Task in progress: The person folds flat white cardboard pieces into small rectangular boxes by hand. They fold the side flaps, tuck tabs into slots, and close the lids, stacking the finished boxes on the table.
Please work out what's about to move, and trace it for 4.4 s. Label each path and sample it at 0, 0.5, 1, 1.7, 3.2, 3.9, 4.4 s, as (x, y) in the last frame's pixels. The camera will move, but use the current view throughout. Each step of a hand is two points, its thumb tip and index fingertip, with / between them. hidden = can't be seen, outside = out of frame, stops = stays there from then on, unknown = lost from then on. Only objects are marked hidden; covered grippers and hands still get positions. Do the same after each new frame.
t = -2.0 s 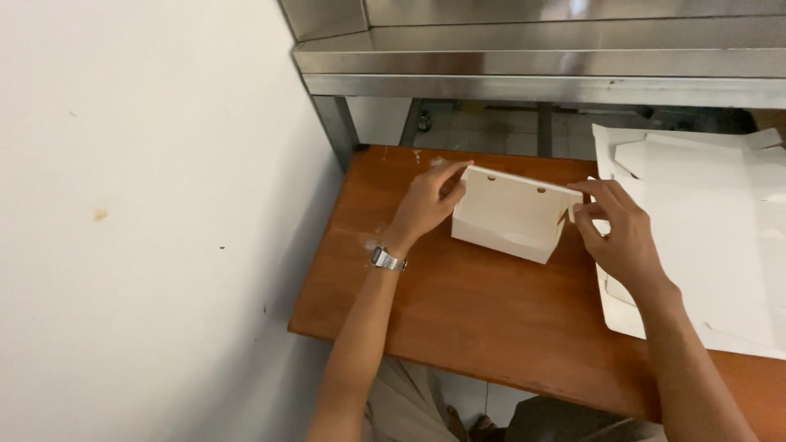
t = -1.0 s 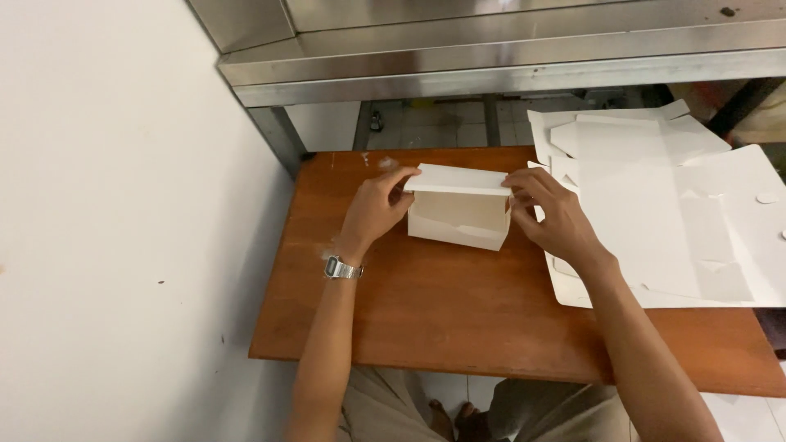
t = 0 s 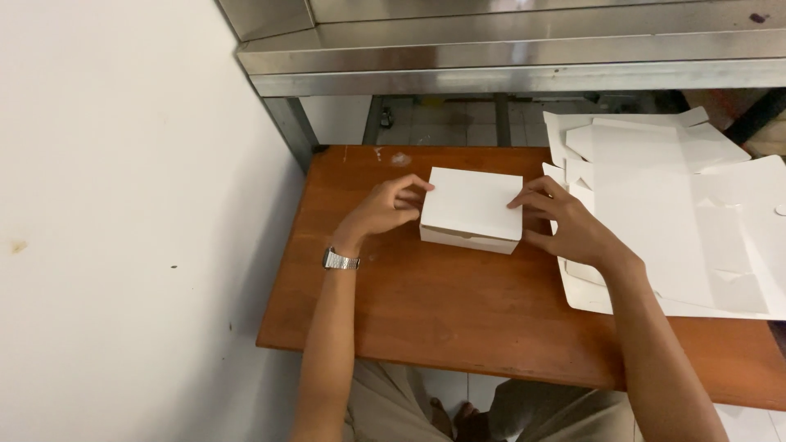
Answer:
small white cardboard box: (473, 210) (471, 210) (468, 195) (485, 198) (492, 186) (486, 204) (490, 191)
left hand: (418, 217)/(433, 188) (434, 224)/(435, 184) (439, 224)/(439, 172) (428, 174)/(453, 173) (471, 201)/(466, 198) (458, 188)/(451, 176) (499, 224)/(467, 163)
right hand: (528, 238)/(515, 211) (517, 260)/(514, 212) (495, 245)/(506, 202) (540, 176)/(521, 177) (502, 210)/(508, 203) (502, 203)/(514, 183) (497, 213)/(513, 165)

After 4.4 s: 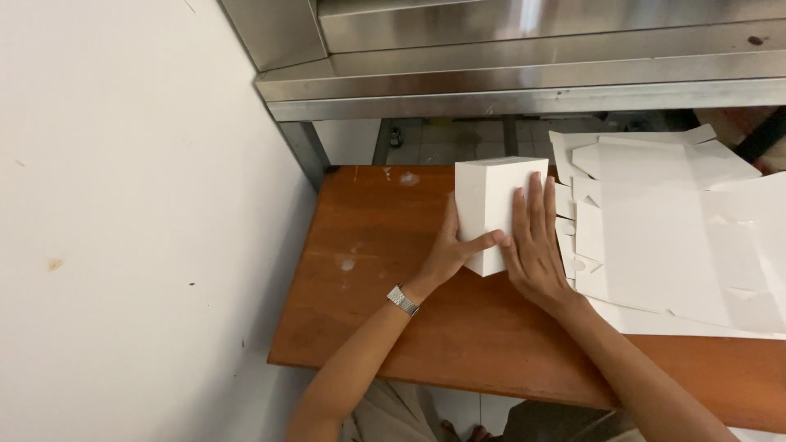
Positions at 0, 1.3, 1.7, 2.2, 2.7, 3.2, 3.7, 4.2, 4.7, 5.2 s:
small white cardboard box: (497, 211) (522, 215) (518, 217) (519, 217) (518, 217) (546, 208) (538, 212) (508, 189) (512, 194) (487, 205)
left hand: (507, 243)/(474, 184) (493, 224)/(479, 201) (487, 224)/(476, 205) (487, 222)/(481, 206) (484, 224)/(479, 209) (493, 233)/(489, 210) (500, 242)/(489, 204) (488, 220)/(463, 185) (475, 217)/(447, 168) (457, 193)/(478, 198)
right hand: (505, 232)/(519, 186) (520, 222)/(579, 165) (516, 224)/(574, 166) (515, 227)/(572, 167) (514, 226)/(571, 166) (577, 179)/(583, 180) (572, 181)/(572, 179) (547, 205)/(568, 196) (520, 232)/(550, 184) (469, 267)/(496, 217)

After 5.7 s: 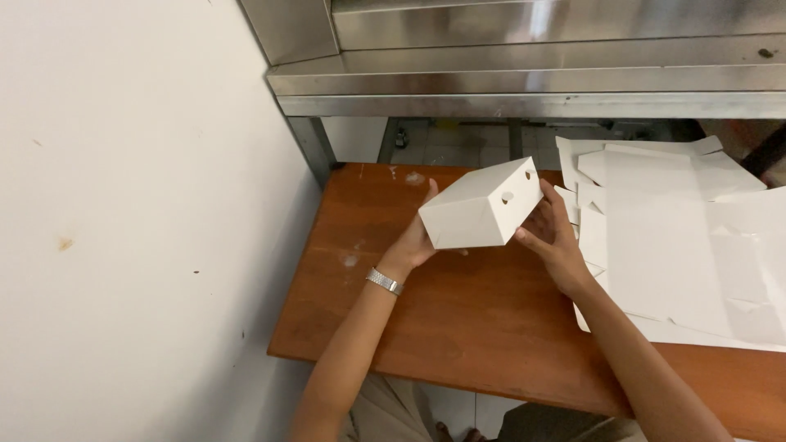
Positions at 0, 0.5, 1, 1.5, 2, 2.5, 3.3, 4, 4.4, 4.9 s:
small white cardboard box: (480, 205) (479, 199) (500, 185) (458, 185) (350, 187) (374, 194) (356, 183) stops
left hand: (439, 179)/(470, 190) (442, 185)/(454, 185) (462, 191)/(450, 166) (438, 181)/(421, 165) (345, 187)/(329, 173) (390, 209)/(363, 200) (477, 208)/(467, 239) (499, 216)/(498, 229) (497, 215)/(492, 237) (511, 228)/(527, 276)
right hand: (513, 233)/(541, 178) (517, 216)/(517, 184) (548, 205)/(530, 193) (513, 221)/(519, 194) (503, 227)/(500, 206) (500, 228)/(492, 215) (489, 243)/(468, 246) (483, 243)/(481, 255) (491, 237)/(492, 247) (501, 241)/(498, 303)

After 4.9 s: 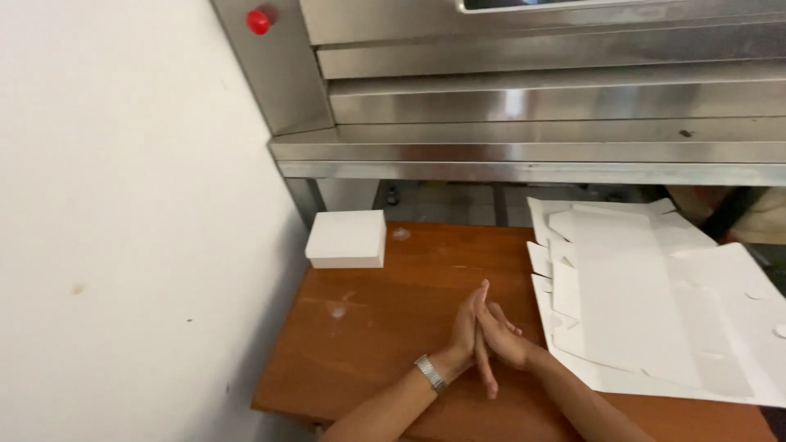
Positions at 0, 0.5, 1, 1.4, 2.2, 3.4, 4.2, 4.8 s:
flat white die-cut box blank: (624, 291) (624, 291) (624, 291) (624, 291) (621, 292) (653, 290) (664, 277) (639, 297)
left hand: (485, 281)/(502, 327) (469, 275)/(472, 342) (489, 280)/(488, 321) (466, 281)/(464, 296) (552, 361)/(543, 322) (561, 362)/(553, 319) (553, 365)/(547, 316) (556, 380)/(574, 370)
right hand: (478, 294)/(478, 355) (521, 259)/(475, 296) (504, 263)/(478, 287) (513, 295)/(510, 306) (622, 321)/(693, 310) (604, 325)/(610, 319) (692, 318)/(709, 341) (631, 362)/(629, 352)

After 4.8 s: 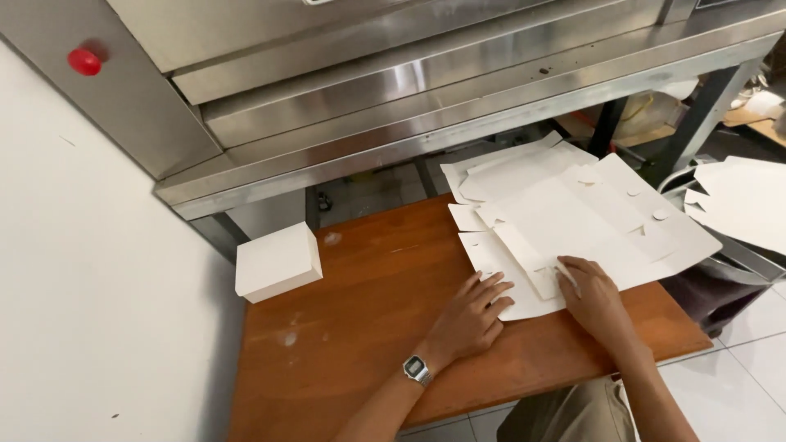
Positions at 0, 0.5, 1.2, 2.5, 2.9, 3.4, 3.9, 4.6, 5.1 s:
flat white die-cut box blank: (550, 221) (553, 216) (401, 303) (395, 313) (392, 310) (401, 326) (401, 335) (396, 345) (398, 344)
left hand: (501, 318)/(512, 303) (509, 316)/(517, 295) (330, 267)/(359, 243) (373, 270)/(355, 254) (363, 254)/(337, 237) (351, 270)/(337, 243) (423, 271)/(412, 268) (433, 293)/(428, 287) (433, 286)/(432, 283)
right hand: (558, 279)/(556, 271) (619, 259)/(603, 263) (456, 217)/(460, 202) (430, 258)/(437, 234) (421, 252)/(440, 207) (428, 253)/(425, 229) (428, 264)/(422, 235) (441, 241)/(432, 228) (436, 253)/(428, 243)

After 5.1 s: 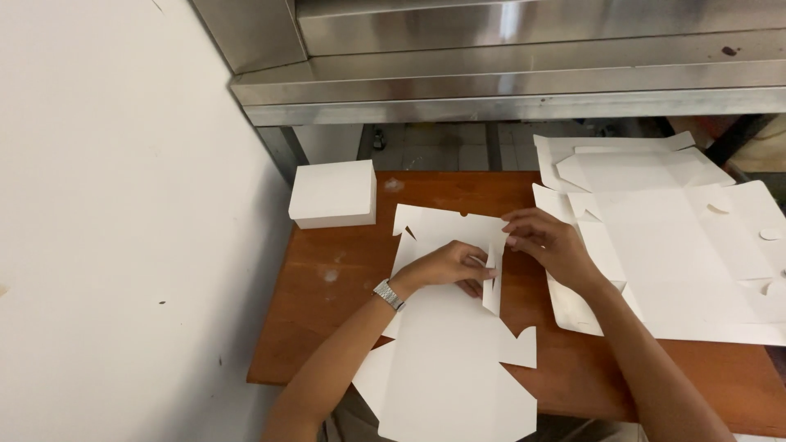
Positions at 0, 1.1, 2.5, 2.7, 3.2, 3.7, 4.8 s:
flat white die-cut box blank: (447, 327) (449, 331) (449, 328) (447, 328) (445, 327) (450, 326) (441, 362)
left hand: (497, 275)/(493, 269) (495, 270)/(498, 270) (493, 256)/(496, 256) (490, 254)/(493, 256) (491, 252)/(494, 253) (425, 207)/(414, 214) (497, 314)/(455, 258)
right hand: (511, 240)/(505, 227) (506, 247)/(501, 246) (500, 249)/(501, 238) (498, 249)/(497, 238) (496, 256)/(493, 255) (507, 249)/(511, 234) (508, 269)/(498, 248)

